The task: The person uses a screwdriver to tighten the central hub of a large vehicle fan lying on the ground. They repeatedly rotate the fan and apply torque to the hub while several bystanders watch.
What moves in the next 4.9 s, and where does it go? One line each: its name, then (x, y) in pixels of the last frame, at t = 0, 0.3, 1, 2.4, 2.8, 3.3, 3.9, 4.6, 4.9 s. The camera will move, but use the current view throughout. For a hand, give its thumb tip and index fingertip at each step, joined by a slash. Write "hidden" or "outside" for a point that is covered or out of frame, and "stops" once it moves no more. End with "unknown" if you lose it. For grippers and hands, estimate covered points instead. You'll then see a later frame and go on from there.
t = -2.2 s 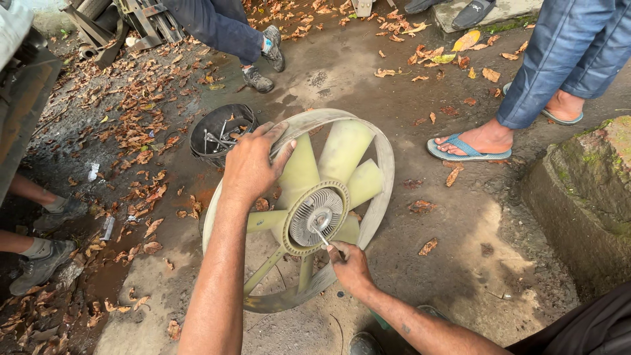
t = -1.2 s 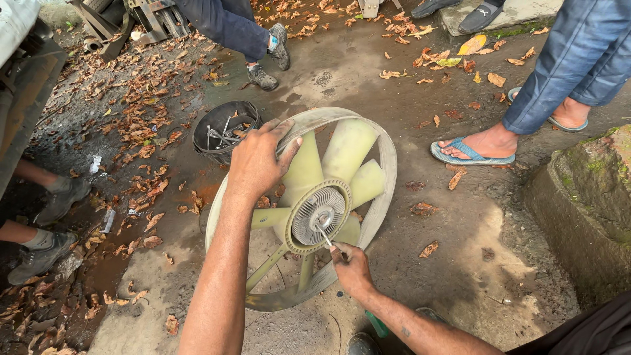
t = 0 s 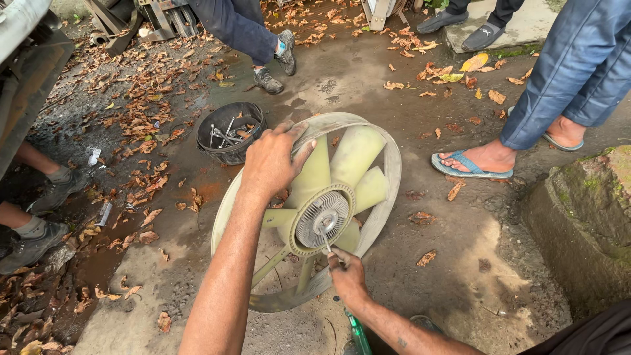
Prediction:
green-handled screwdriver: (343, 294) (345, 291) (345, 291) (353, 279) (354, 264) (354, 264) (344, 273) (365, 251) (364, 255)
left hand: (313, 146)/(300, 132) (313, 146)/(300, 130) (312, 146)/(300, 129) (308, 144)/(295, 129) (307, 144)/(296, 129) (307, 144)/(295, 128) (314, 147)/(302, 132) (300, 146)/(290, 127) (301, 150)/(291, 132)
right hand: (331, 261)/(329, 252) (332, 259)/(330, 249) (330, 259)/(326, 249) (334, 254)/(330, 249) (337, 250)/(332, 248) (337, 251)/(332, 247) (329, 261)/(329, 253) (350, 236)/(349, 233) (349, 246)/(350, 237)

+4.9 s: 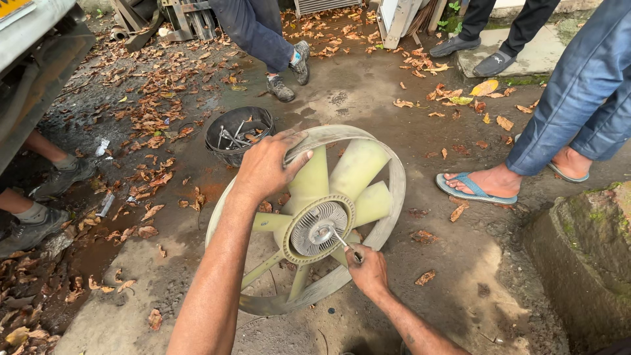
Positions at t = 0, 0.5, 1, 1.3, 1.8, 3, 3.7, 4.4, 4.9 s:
green-handled screwdriver: (363, 265) (362, 266) (360, 262) (360, 260) (359, 264) (361, 258) (360, 255) (357, 254) (355, 251)

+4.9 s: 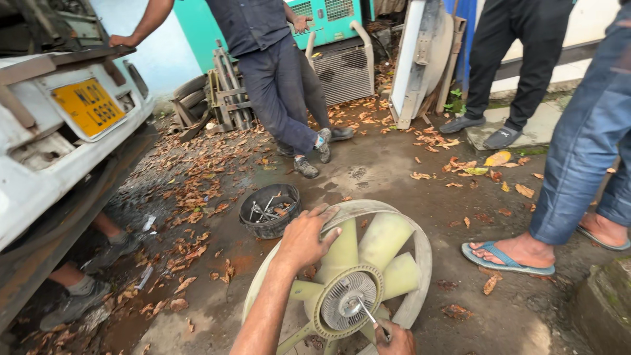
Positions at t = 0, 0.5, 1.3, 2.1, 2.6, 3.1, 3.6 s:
green-handled screwdriver: (383, 330) (380, 335) (374, 340) (377, 338) outside outside outside
right hand: (376, 328)/(380, 322) (374, 332)/(377, 328) (370, 340)/(373, 335) (371, 338)/(374, 332) (368, 336)/(371, 327) (366, 352)/(361, 337) (362, 354)/(355, 340)

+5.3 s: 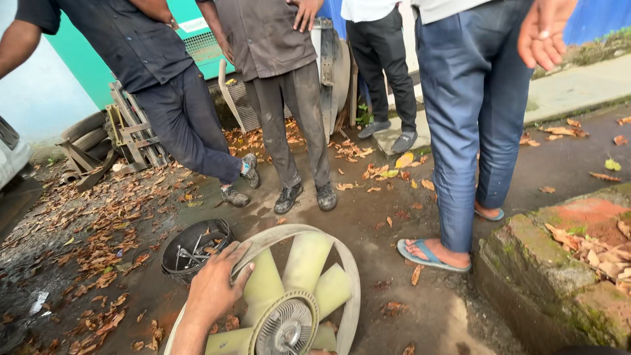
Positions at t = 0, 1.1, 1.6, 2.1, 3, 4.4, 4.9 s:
yellow-green vehicle cooling fan: (284, 320) (289, 315) (289, 309) (282, 314) (269, 334) stops
green-handled screwdriver: hidden hidden hidden hidden outside outside (348, 351)

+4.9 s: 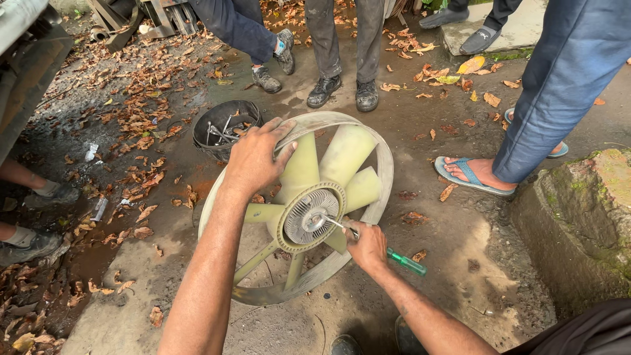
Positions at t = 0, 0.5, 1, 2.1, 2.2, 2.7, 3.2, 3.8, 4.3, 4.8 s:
yellow-green vehicle cooling fan: (307, 214) (304, 215) (304, 215) (307, 214) (309, 212) (327, 212) (326, 216) (335, 209) (330, 207) (319, 211)
green-handled screwdriver: (371, 243) (374, 238) (371, 234) (367, 253) (354, 252) (323, 280) (305, 282) (309, 283) (317, 285) (321, 285)
left hand: (294, 148)/(289, 125) (293, 148)/(288, 125) (293, 149)/(288, 126) (294, 145)/(290, 121) (294, 143)/(290, 119) (296, 145)/(292, 115) (288, 147)/(283, 119) (300, 142)/(298, 117) (301, 138)/(298, 113) (299, 133)/(295, 112)
right hand: (347, 234)/(346, 224) (347, 232)/(346, 223) (346, 229)/(345, 222) (344, 241)/(343, 231) (339, 246)/(337, 239) (314, 242)/(309, 244) (306, 244)/(300, 245) (309, 246)/(306, 239) (311, 246)/(313, 236) (322, 250)/(319, 246)

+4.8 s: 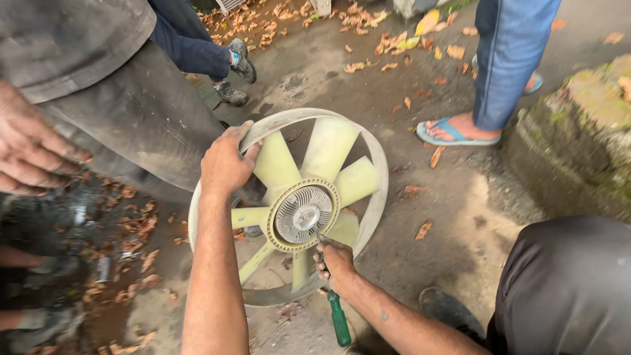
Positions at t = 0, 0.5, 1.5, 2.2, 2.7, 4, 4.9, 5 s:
yellow-green vehicle cooling fan: (301, 213) (280, 224) (296, 209) (304, 207) stops
green-handled screwdriver: (329, 283) (353, 238) (359, 222) (358, 221) (358, 216) (356, 210) (343, 192) (352, 206)
left hand: (260, 144)/(250, 124) (249, 146)/(233, 134) (253, 143)/(244, 133) (260, 143)/(250, 130) (262, 144)/(253, 130) (262, 144)/(252, 129) (256, 142)/(247, 132) (256, 142)/(247, 131)
right hand: (321, 249)/(318, 246) (331, 231)/(327, 219) (334, 227)/(319, 215) (336, 224)/(324, 211) (335, 223)/(323, 209) (335, 221)/(323, 211) (332, 197)/(333, 201) (337, 204)/(341, 207)

